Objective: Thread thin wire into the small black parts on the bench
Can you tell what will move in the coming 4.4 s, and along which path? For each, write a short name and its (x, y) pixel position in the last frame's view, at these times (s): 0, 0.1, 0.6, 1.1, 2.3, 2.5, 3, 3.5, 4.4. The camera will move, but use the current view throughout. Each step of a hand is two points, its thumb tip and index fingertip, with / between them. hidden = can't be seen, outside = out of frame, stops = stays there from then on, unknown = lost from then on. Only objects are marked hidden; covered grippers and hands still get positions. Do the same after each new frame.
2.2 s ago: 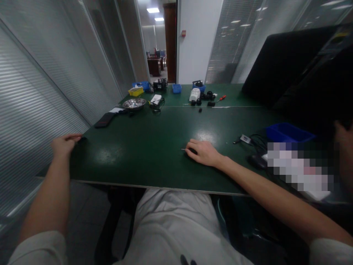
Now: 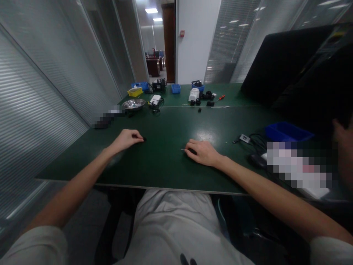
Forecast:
small black part: (145, 139) (165, 144) (179, 151) (180, 151) (181, 151) (182, 152) (181, 151) (178, 151) (162, 142)
left hand: (144, 141)/(143, 140) (163, 147)/(162, 146) (179, 154)/(177, 152) (179, 152)/(180, 150) (180, 152)/(181, 150) (181, 153)/(181, 151) (180, 151)/(180, 149) (175, 147)/(177, 143) (160, 143)/(164, 140)

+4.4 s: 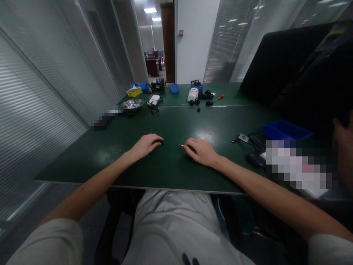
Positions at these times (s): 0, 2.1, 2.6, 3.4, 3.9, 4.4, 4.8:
small black part: (161, 142) hidden (83, 143) (83, 143) (84, 143) (167, 147) (179, 151)

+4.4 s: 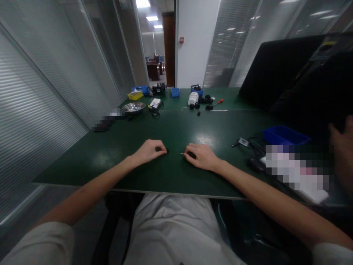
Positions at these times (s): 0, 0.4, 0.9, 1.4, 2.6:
small black part: (167, 151) (178, 155) stops
left hand: (165, 152)/(164, 153) (178, 156)/(175, 155) (178, 155)/(179, 152) (177, 154)/(178, 153) (179, 155)/(182, 154)

